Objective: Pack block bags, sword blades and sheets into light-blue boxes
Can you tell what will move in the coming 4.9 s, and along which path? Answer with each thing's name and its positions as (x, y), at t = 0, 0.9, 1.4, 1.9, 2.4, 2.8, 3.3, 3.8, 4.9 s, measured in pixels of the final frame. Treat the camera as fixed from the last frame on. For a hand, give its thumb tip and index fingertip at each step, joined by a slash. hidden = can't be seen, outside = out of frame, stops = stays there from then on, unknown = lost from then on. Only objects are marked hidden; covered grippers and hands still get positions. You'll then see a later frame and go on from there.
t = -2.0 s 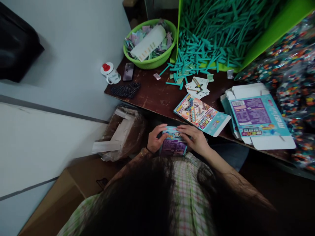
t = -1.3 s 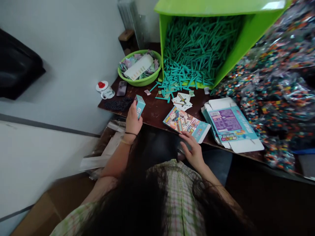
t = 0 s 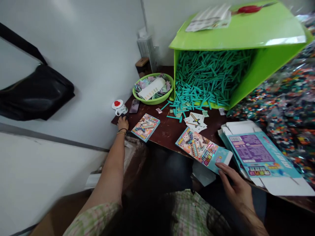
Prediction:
light-blue printed box: (203, 149) (197, 140) (195, 149) (200, 151) (205, 142) (200, 141) (200, 142) (206, 142) (148, 120)
left hand: (126, 120)/(126, 117) (203, 150)/(201, 143) (188, 148)/(186, 146) (191, 137)/(189, 133) (199, 134)/(197, 131) (200, 135)/(199, 135) (194, 140)/(199, 131) (195, 148)/(190, 137) (143, 126)/(141, 125)
right hand: (219, 173)/(214, 165) (215, 164)/(209, 163) (227, 161)/(219, 154) (226, 150)/(208, 145) (214, 141)/(208, 134) (209, 140)/(202, 131) (205, 141)/(198, 136) (206, 151)/(219, 135) (219, 167)/(213, 158)

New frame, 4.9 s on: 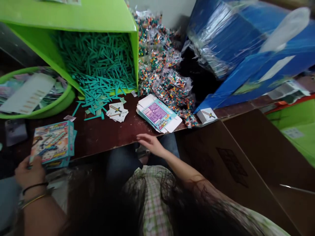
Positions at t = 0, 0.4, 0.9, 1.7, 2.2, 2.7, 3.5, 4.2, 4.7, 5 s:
light-blue printed box: (158, 114) (158, 114) (156, 117) (155, 117) (155, 131) (125, 149) (113, 167) (120, 168) (116, 171) (117, 171)
left hand: (41, 155)/(40, 156) (133, 142)/(132, 138) (158, 133)/(154, 136) (153, 131)/(150, 132) (159, 152)/(155, 154) (127, 141)/(110, 127) (113, 147)/(113, 145) (119, 150)/(124, 142) (121, 157)/(122, 152) (117, 158)/(120, 154)
right hand: (138, 141)/(135, 136) (166, 119)/(172, 113) (171, 126)/(173, 120) (174, 126)/(174, 122) (169, 123)/(170, 116) (138, 141)/(139, 138) (133, 142)/(140, 150) (124, 146)/(124, 146) (130, 153)/(125, 148) (134, 151)/(134, 147)

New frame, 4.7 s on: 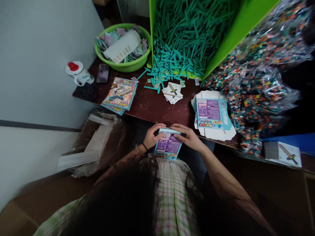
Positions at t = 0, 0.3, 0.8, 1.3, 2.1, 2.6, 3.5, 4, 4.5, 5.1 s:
light-blue printed box: (168, 144) (167, 144) (158, 121) (152, 118) (136, 105) (138, 111) (141, 109) (145, 113) (146, 108) (149, 105)
white sword picture sheet: (173, 92) (173, 92) (173, 92) (173, 92) (169, 92) (170, 92) (183, 93) hidden hidden hidden
small greenish packet: (183, 83) (183, 83) (183, 83) (183, 83) (183, 83) (183, 83) (183, 83) (183, 83) (181, 84) (169, 98)
left hand: (165, 133)/(165, 129) (161, 131)/(163, 130) (133, 107)/(137, 105) (171, 134)/(168, 118) (123, 102)/(126, 100) (125, 106)/(129, 105) (129, 106)/(133, 104) (136, 105)/(139, 103) (137, 107)/(140, 105) (140, 106)/(144, 104)
right hand: (174, 135)/(170, 128) (176, 135)/(176, 131) (170, 139)/(170, 127) (173, 98)/(172, 93) (167, 99)/(171, 88) (172, 93)/(170, 95) (189, 83)/(189, 90) (155, 110)/(145, 110) (178, 79)/(176, 83) (170, 96)/(167, 94)

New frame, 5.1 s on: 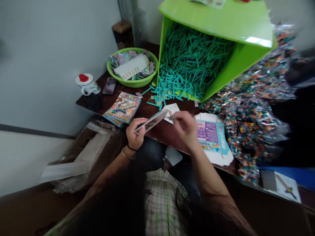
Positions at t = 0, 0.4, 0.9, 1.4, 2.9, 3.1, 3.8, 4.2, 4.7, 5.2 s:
clear bag of colorful blocks: hidden hidden (282, 111) (158, 127) (169, 143) (171, 144) (181, 146) (180, 147) (179, 143) (183, 144)
teal plastic sticks: hidden hidden hidden hidden (164, 142) (164, 145) (175, 144) (174, 150) (172, 145) hidden
black sword blade: hidden hidden hidden hidden hidden hidden (211, 131) (177, 136) (178, 141) (182, 143)
left hand: (144, 126)/(147, 123) (153, 136)/(156, 132) (167, 136)/(166, 128) (162, 123)/(163, 121) (168, 137)/(167, 136) (169, 140)/(167, 137) (181, 137)/(176, 137) (176, 137)/(173, 138) (179, 145)/(176, 142) (176, 145)/(177, 140)
right hand: (172, 117)/(169, 115) (186, 121)/(181, 117) (271, 115)/(272, 119) (177, 121)/(173, 126) (291, 126)/(286, 118) (300, 123)/(298, 116) (214, 149)/(211, 145) (180, 159)/(179, 157) (176, 154)/(176, 147) (184, 153)/(185, 148)

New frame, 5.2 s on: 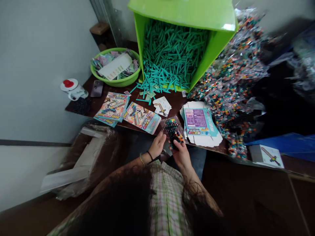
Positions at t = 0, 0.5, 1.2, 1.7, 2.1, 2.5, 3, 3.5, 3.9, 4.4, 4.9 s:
light-blue printed box: (142, 118) (141, 114) (149, 115) (157, 118) (157, 116) (160, 125) (163, 119) (163, 120) (162, 119) (164, 118) (166, 121)
clear bag of colorful blocks: (173, 132) (177, 131) (171, 127) (170, 126) (156, 120) hidden hidden hidden hidden hidden hidden
black sword blade: (172, 132) (176, 130) (169, 126) (168, 129) hidden hidden hidden (156, 117) (158, 118) hidden hidden
left hand: (166, 134)/(168, 130) (150, 123)/(153, 119) (159, 122)/(161, 121) (164, 126)/(165, 126) (149, 109)/(151, 110) (160, 113)/(158, 108) (156, 110)/(153, 110) (153, 114)/(154, 108) (157, 115)/(155, 110) (161, 126)/(157, 115) (162, 131)/(159, 120)
right hand: (173, 140)/(175, 136) (180, 140)/(181, 137) (171, 133)/(172, 128) (172, 126)/(170, 118) (169, 122)/(169, 113) (171, 119)/(169, 114) (179, 115)/(172, 108) (182, 107)/(175, 105) (171, 113)/(170, 109) (160, 121)/(156, 120) (167, 122)/(167, 122)

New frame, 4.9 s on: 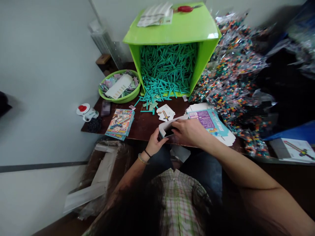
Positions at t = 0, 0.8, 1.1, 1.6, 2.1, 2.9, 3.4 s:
light-blue printed box: (171, 128) (172, 127) (171, 129) (174, 126) (163, 127) (163, 127) (172, 129)
left hand: (169, 138)/(164, 128) (168, 138)/(164, 126) (168, 138)/(164, 126) (167, 135)/(163, 123) (155, 124)/(156, 120) (156, 133)/(158, 125) (168, 142)/(165, 133)
right hand: (172, 129)/(172, 129) (167, 132)/(165, 133) (175, 125)/(171, 126) (187, 114)/(184, 109) (172, 117)/(167, 113) (165, 127)/(161, 123) (166, 140)/(175, 125)

